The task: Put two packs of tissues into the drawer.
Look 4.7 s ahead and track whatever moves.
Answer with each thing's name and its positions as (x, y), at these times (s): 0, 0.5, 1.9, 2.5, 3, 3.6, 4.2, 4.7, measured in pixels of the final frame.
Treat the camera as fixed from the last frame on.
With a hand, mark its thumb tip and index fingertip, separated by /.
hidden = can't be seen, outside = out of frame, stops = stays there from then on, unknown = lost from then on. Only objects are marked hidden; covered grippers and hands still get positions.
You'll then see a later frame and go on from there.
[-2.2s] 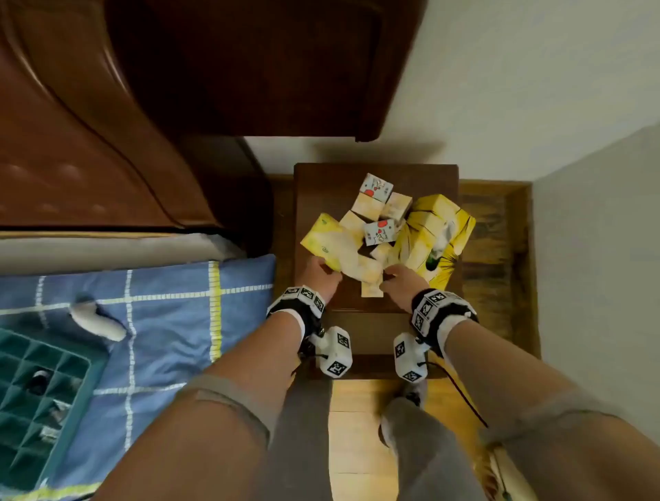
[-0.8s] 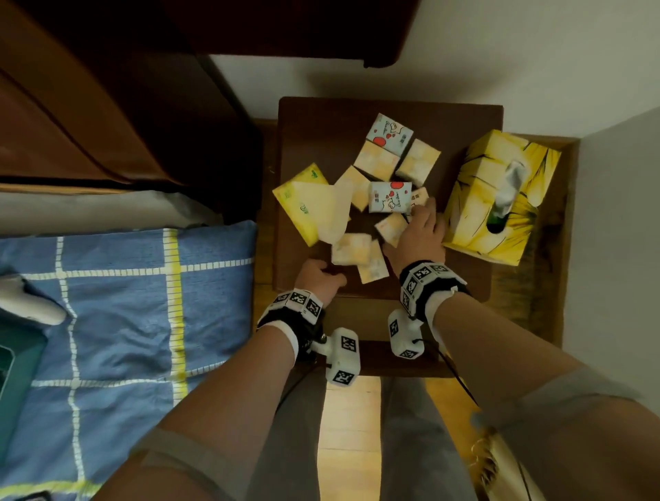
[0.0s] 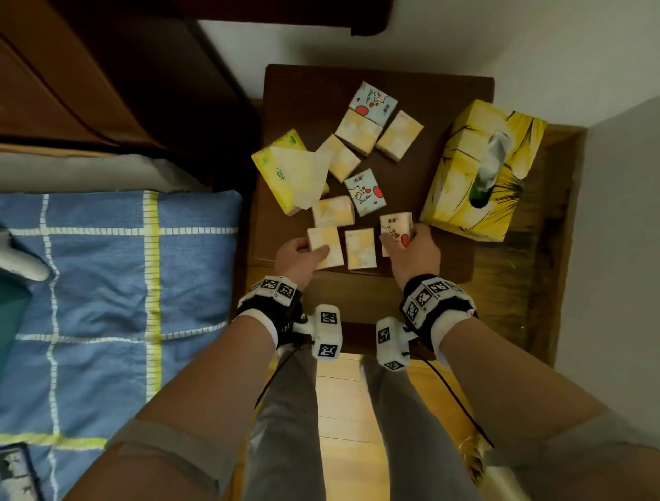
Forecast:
pink cartoon pocket tissue pack: (396, 231) (365, 247) (346, 293) (320, 293) (329, 296) (332, 292) (306, 305) (307, 310)
pale yellow pocket tissue pack: (325, 247) (330, 250) (309, 306) (309, 306) (309, 306) (309, 306) hidden hidden
pale yellow pocket tissue pack: (360, 249) (353, 264) (337, 310) (323, 310) stops
left hand: (326, 247)/(317, 241) (330, 250)/(330, 247) (280, 297)/(273, 280) (286, 299)/(285, 286) (287, 301)/(286, 289) (286, 300)/(286, 288) (284, 294)/(285, 284) (281, 292)/(285, 282)
right hand: (386, 233)/(406, 230) (351, 253)/(368, 244) (336, 303)/(347, 301) (306, 308)/(321, 306) (321, 308)/(332, 304) (326, 294)/(338, 295) (306, 309)/(321, 299) (317, 311)/(319, 290)

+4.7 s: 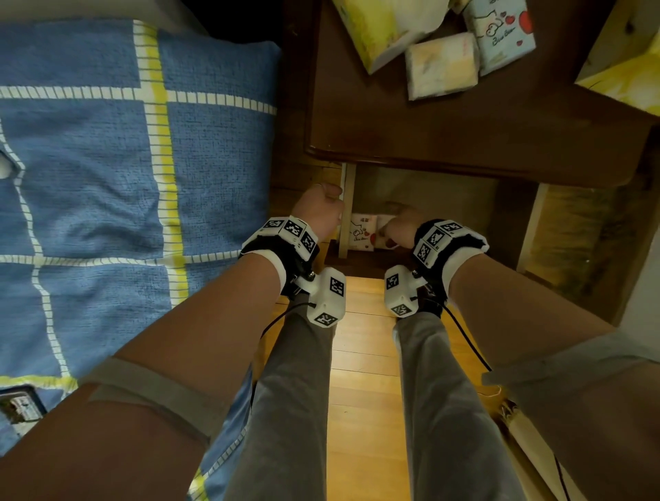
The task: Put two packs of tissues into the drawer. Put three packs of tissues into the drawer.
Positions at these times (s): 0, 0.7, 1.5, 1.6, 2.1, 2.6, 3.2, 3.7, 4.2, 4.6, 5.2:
blue cartoon pocket tissue pack: (500, 32) (494, 21) (517, 49) (528, 49) (426, 230) (388, 233) stops
pale yellow pocket tissue pack: outside outside outside outside (390, 210) (350, 216) (391, 194) (367, 193) stops
left hand: (339, 203)/(342, 192) outside outside outside (418, 204)/(379, 185) (369, 220)/(338, 201) (346, 198)/(326, 175) (316, 208)/(306, 188) (371, 144)/(372, 141) outside outside
right hand: (380, 232)/(380, 207) (501, 56)/outside (512, 71)/(551, 5) (531, 41)/outside (428, 232)/(437, 207) (399, 237)/(399, 213) (399, 195)/(409, 186) (376, 201)/(382, 186) (415, 191)/(399, 185) outside outside

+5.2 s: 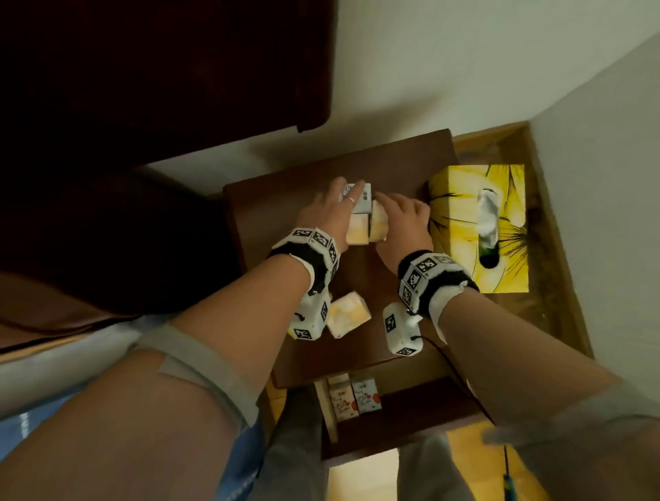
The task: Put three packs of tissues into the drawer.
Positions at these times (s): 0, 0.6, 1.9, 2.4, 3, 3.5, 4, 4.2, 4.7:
blue cartoon pocket tissue pack: (358, 197) (349, 227) (298, 420) (289, 400) (292, 398) (297, 403) stops
pale yellow pocket tissue pack: (378, 221) (393, 232) (364, 396) (340, 372) (334, 379) stops
pale yellow pocket tissue pack: (358, 228) (357, 253) (360, 419) (339, 388) (348, 374) (354, 371) (358, 374) (357, 371) (361, 362)
left hand: (342, 247)/(357, 184) (363, 258)/(335, 233) (318, 429)/(297, 419) (307, 405)/(289, 398) (310, 404)/(294, 397) (313, 408)/(294, 401) (311, 411)/(293, 404) (313, 410)/(295, 401) (315, 408)/(297, 399)
right hand: (385, 241)/(382, 195) (374, 250)/(406, 214) (361, 410)/(368, 381) (339, 373)/(349, 371) (349, 372)/(357, 367) (370, 376)/(370, 347) (361, 368)/(369, 367) (366, 361)/(368, 359) (371, 360)/(374, 352)

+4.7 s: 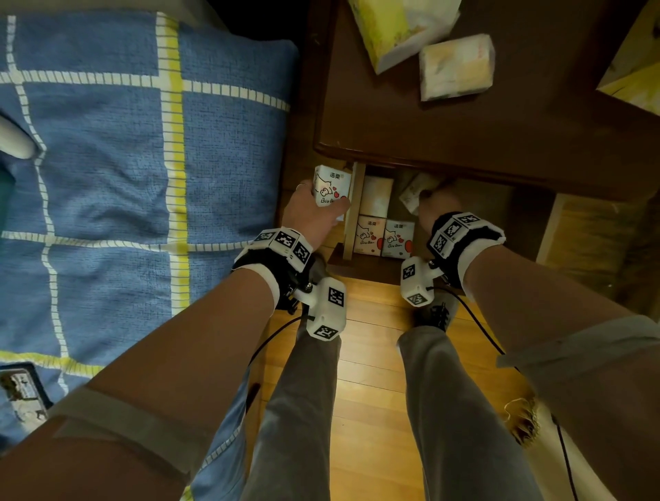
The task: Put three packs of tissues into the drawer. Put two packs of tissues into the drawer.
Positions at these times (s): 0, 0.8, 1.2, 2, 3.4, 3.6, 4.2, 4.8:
yellow soft tissue pack with protruding sheet: (402, 29) (402, 29) (402, 29) (402, 29) outside outside (390, 124) (410, 227)
blue cartoon pocket tissue pack: (331, 187) (367, 197) (423, 205) (402, 203) (411, 192) stops
pale yellow pocket tissue pack: (417, 192) (405, 200) (405, 200) hidden hidden hidden hidden hidden
pale yellow pocket tissue pack: (457, 67) (457, 67) (457, 67) (457, 67) (457, 65) (466, 54) (451, 115) (461, 204)
left hand: (349, 200)/(328, 190) (373, 200)/(367, 196) (375, 204)/(366, 187) (358, 216)/(349, 185) (376, 20)/outside (362, 34)/outside (425, 140)/(361, 128) (404, 222)/(373, 216)
right hand: (428, 197)/(431, 197) (409, 206)/(421, 196) (427, 200)/(437, 202) (403, 216)/(407, 184) (464, 78)/(480, 32) (464, 68)/(493, 19) (447, 113)/(465, 102) (423, 228)/(446, 220)

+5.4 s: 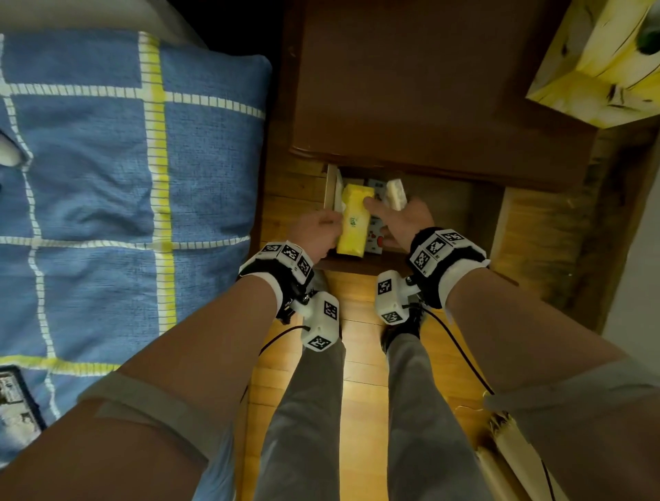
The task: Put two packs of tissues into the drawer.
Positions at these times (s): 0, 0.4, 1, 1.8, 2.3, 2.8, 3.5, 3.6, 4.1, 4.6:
pale yellow pocket tissue pack: (396, 194) (400, 200) (397, 189) (393, 203) (396, 202) (382, 183) (391, 191) (390, 188) (400, 190) (397, 224)
left hand: (343, 226)/(348, 219) (342, 235)/(348, 227) (323, 208)/(323, 197) (336, 212)/(337, 193) (355, 221)/(349, 226) (343, 230)/(344, 242) (340, 222)/(343, 232) (342, 229)/(342, 238) (332, 215)/(339, 213) (339, 213)/(318, 194)
right hand: (363, 195)/(393, 202) (369, 217)/(394, 210) (389, 205)/(387, 207) (378, 220)/(375, 223) (388, 222)/(399, 211) (388, 188)/(389, 182) (398, 191)/(411, 184) (398, 187)/(411, 184) (404, 195)/(415, 194) (405, 233)/(404, 236)

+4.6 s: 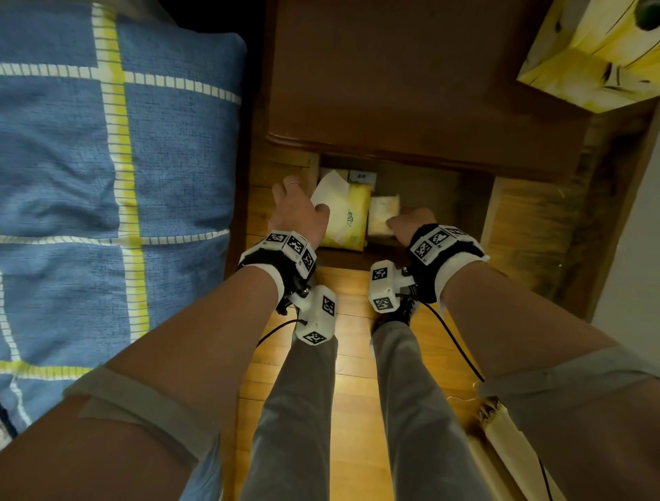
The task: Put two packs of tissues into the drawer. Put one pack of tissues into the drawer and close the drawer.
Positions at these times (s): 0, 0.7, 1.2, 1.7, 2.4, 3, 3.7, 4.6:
yellow floral tissue box: (595, 54) (595, 54) (595, 54) (595, 54) outside (548, 67) (425, 222) (439, 212)
yellow soft tissue pack with protruding sheet: (343, 212) (344, 214) (345, 213) (349, 216) (410, 245) stops
left hand: (321, 205)/(299, 185) (321, 208)/(299, 188) (323, 210)/(302, 187) (327, 201)/(311, 185) (545, 93)/(514, 57) (521, 78)/(468, 101) (470, 221)/(425, 241) (447, 220)/(438, 221)
right hand: (391, 225)/(391, 228) (391, 242)/(401, 243) (394, 236)/(394, 232) (409, 221)/(406, 222) outside/(658, 69) (623, 102)/(640, 121) (465, 279)/(455, 293) (482, 202)/(473, 218)

